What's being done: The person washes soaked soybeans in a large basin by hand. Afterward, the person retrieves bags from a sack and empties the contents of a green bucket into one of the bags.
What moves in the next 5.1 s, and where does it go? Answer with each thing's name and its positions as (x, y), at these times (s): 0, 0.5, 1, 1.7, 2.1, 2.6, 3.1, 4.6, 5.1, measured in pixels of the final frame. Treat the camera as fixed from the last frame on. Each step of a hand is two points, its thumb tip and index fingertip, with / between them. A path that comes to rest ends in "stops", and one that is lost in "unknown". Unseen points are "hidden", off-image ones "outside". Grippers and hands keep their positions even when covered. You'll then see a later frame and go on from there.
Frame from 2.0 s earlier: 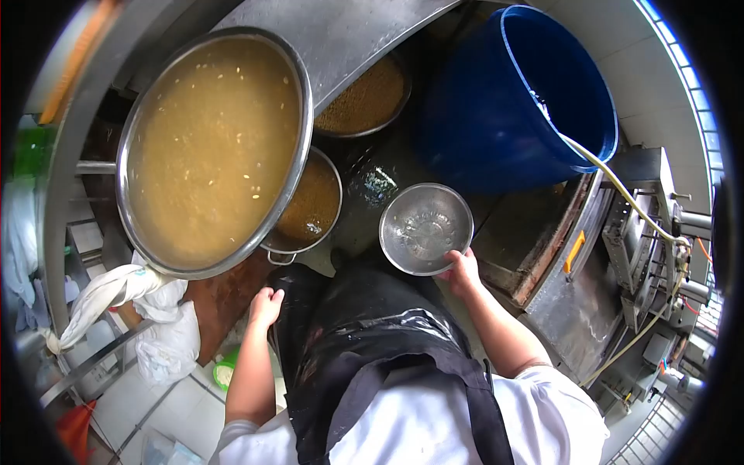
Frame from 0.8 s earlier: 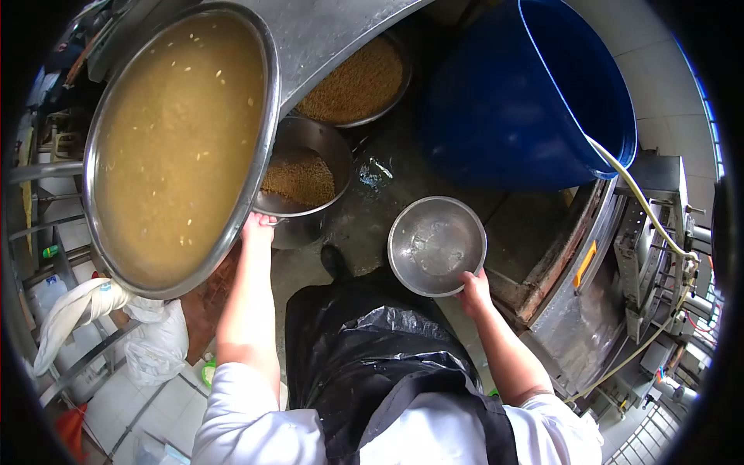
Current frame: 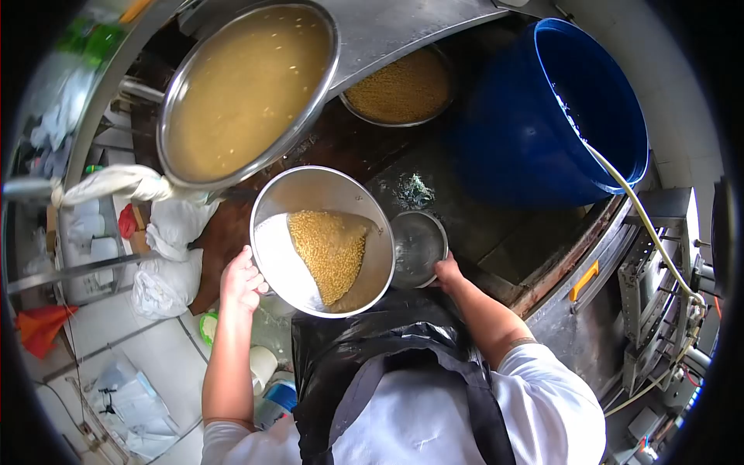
small steel colander bowl: (414, 249) (339, 319) (279, 344) (269, 346) (261, 352) (237, 358) (290, 347) (259, 102) (174, 78)
steel stockpot with handles: (322, 242) (235, 319) (180, 351) (154, 378) (138, 399) (118, 437) (167, 415) (220, 374) (209, 351)
left hand: (245, 243)/(247, 259) (161, 336)/(167, 350) (115, 391)/(120, 392) (128, 450)/(132, 452) outside unknown
right hand: (432, 264)/(438, 244) (353, 333)/(352, 310) (291, 353)/(289, 330) (286, 355)/(276, 328) (279, 361)/(266, 332) (263, 371)/(245, 338) (320, 357)/(306, 331) (318, 137)/(315, 82) (212, 80)/(186, 37)

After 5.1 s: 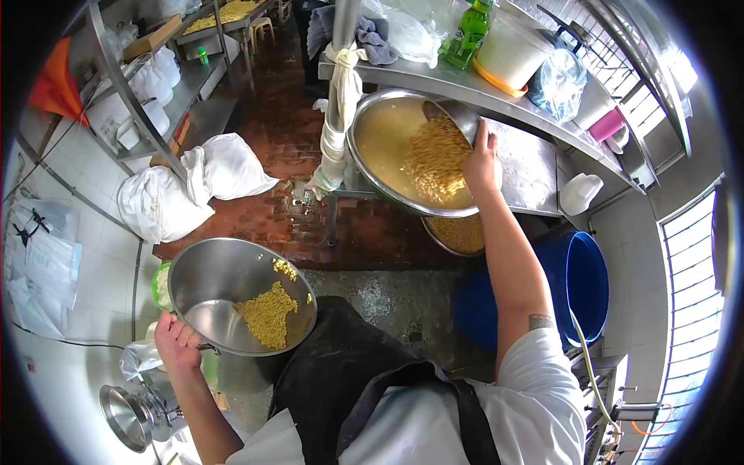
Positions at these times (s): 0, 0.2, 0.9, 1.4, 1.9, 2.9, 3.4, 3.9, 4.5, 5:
small steel colander bowl: (456, 126) (453, 123) (525, 266) (392, 364) (355, 330) hidden hidden (304, 323) (425, 349) (482, 339)
steel stockpot with handles: (242, 302) (249, 295) (348, 358) (445, 438) hidden hidden hidden hidden (353, 382) (368, 341)
left hand: (163, 308)/(169, 316) (169, 297)/(176, 303) (195, 308)/(203, 327) (265, 342)/(265, 362) outside outside outside outside (201, 357)/(212, 373) (279, 303)/(288, 315)
right hand: (476, 156)/(488, 122) (482, 140)/(479, 105) (527, 292)/(545, 280) (403, 377)/(410, 353) (368, 342)/(371, 307) (321, 288)/(324, 264) (300, 286)/(303, 266) (333, 325)/(328, 297) (449, 369)/(448, 351) (488, 368)/(491, 353)

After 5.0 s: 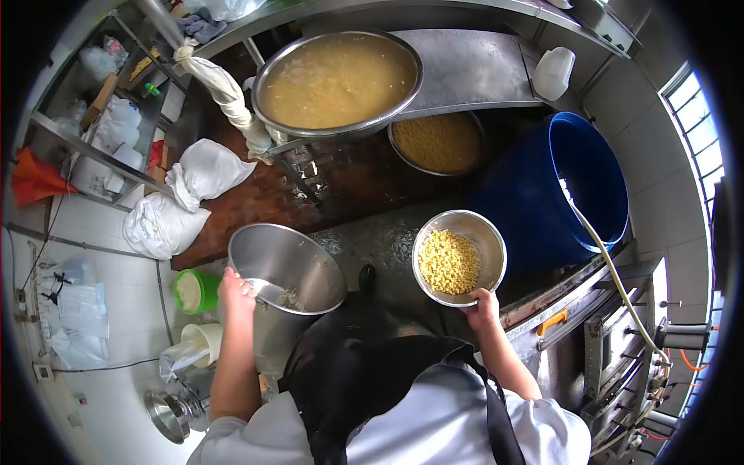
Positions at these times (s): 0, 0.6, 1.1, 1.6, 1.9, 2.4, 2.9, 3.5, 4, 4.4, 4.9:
small steel colander bowl: (459, 258) (478, 227) (469, 138) (381, 53) (352, 45) (368, 54) (340, 67) (342, 48) (405, 36) (463, 49) (461, 67)
steel stockpot with handles: (286, 277) (361, 177) (345, 171) stops
left hand: (226, 263)/(235, 272) (317, 165)/(320, 171) (282, 182)/(285, 191) (298, 89)/(289, 84) (300, 101)/(290, 95) (301, 106)/(291, 96) (301, 113)/(292, 97) (299, 111)/(287, 97) (290, 99)/(286, 90) (294, 92)/(293, 99) (296, 91)/(291, 102)
right hand: (472, 294)/(478, 275) (486, 260)/(489, 252) (478, 166)/(482, 158) (411, 54)/(416, 28) (386, 40)/(368, 14) (375, 47)/(365, 38) (371, 65)/(348, 44) (372, 45)/(356, 18) (410, 31)/(416, 12) (457, 58)/(454, 57) (423, 73)/(441, 75)

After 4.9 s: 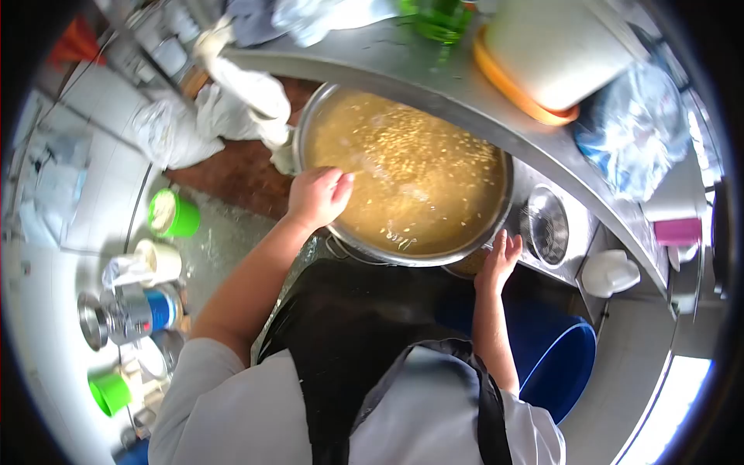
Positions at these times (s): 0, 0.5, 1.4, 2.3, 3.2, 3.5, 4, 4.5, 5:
large steel basin of soaking soybeans: (403, 172) (396, 163) (391, 172) (390, 194) stops
left hand: (349, 172)/(334, 183) (344, 199)/(326, 212) (363, 251)/(347, 255) (374, 151)/(370, 127) (377, 146)/(354, 141) (384, 145)/(364, 152) (392, 149)/(399, 169) (399, 145)/(407, 159) (393, 162)/(388, 152)
right hand: (501, 230)/(516, 234) (463, 234)/(475, 221) (474, 230)/(479, 207) (465, 201)/(484, 184) (426, 162)/(443, 177) (423, 160)/(431, 164) (426, 155)/(424, 168) (431, 156)/(423, 161) (422, 182)/(435, 161)

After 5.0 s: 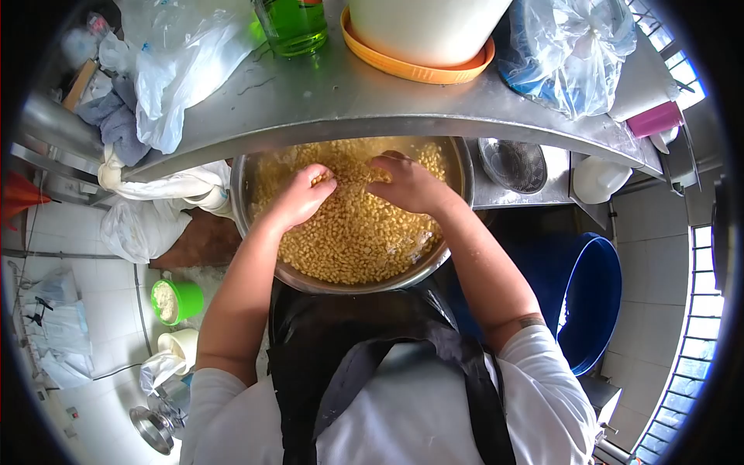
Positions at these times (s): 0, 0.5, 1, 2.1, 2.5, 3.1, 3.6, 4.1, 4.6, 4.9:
left hand: (334, 180)/(327, 169) (320, 223)/(294, 203) (335, 229)/(322, 234) (334, 193)/(349, 207) (324, 185)/(331, 187) (307, 188)/(296, 173) (304, 176)/(283, 172) (312, 183)/(304, 194) (323, 172)/(317, 182) (328, 171)/(344, 185)
right hand: (369, 187)/(375, 158) (398, 257)/(389, 207) (379, 261)/(394, 242) (365, 226)/(366, 194) (360, 205)/(356, 179) (332, 126)/(332, 103) (349, 139)/(351, 122) (369, 163)/(373, 162) (371, 175)/(373, 174) (358, 181)/(349, 168)

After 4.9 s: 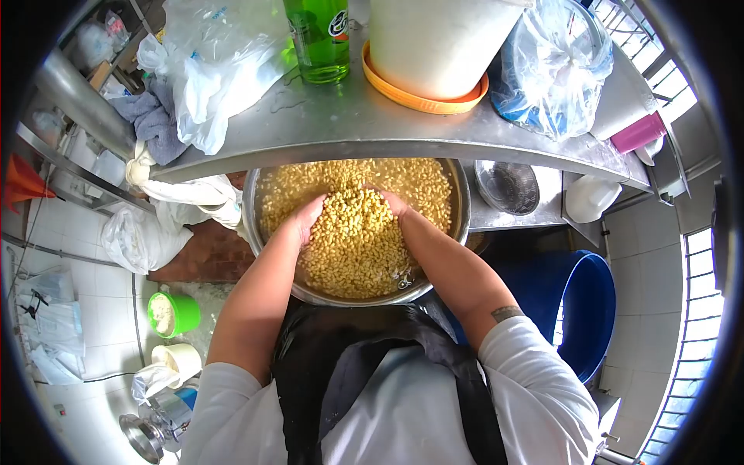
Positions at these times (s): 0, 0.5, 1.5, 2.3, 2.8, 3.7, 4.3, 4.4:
left hand: (336, 192)/(349, 206) (331, 188)/(344, 192) (323, 160)/(316, 151) (324, 186)/(319, 183) (327, 207)/(326, 203) (346, 206)/(349, 214) (345, 204)/(350, 209) (346, 201)/(354, 207)
right hand: (362, 203)/(354, 190) (366, 187)/(353, 185) (400, 159)/(398, 149) (395, 199)/(395, 191) (384, 207)/(391, 210) (370, 203)/(375, 209) (368, 198)/(368, 218) (368, 196)/(363, 217)

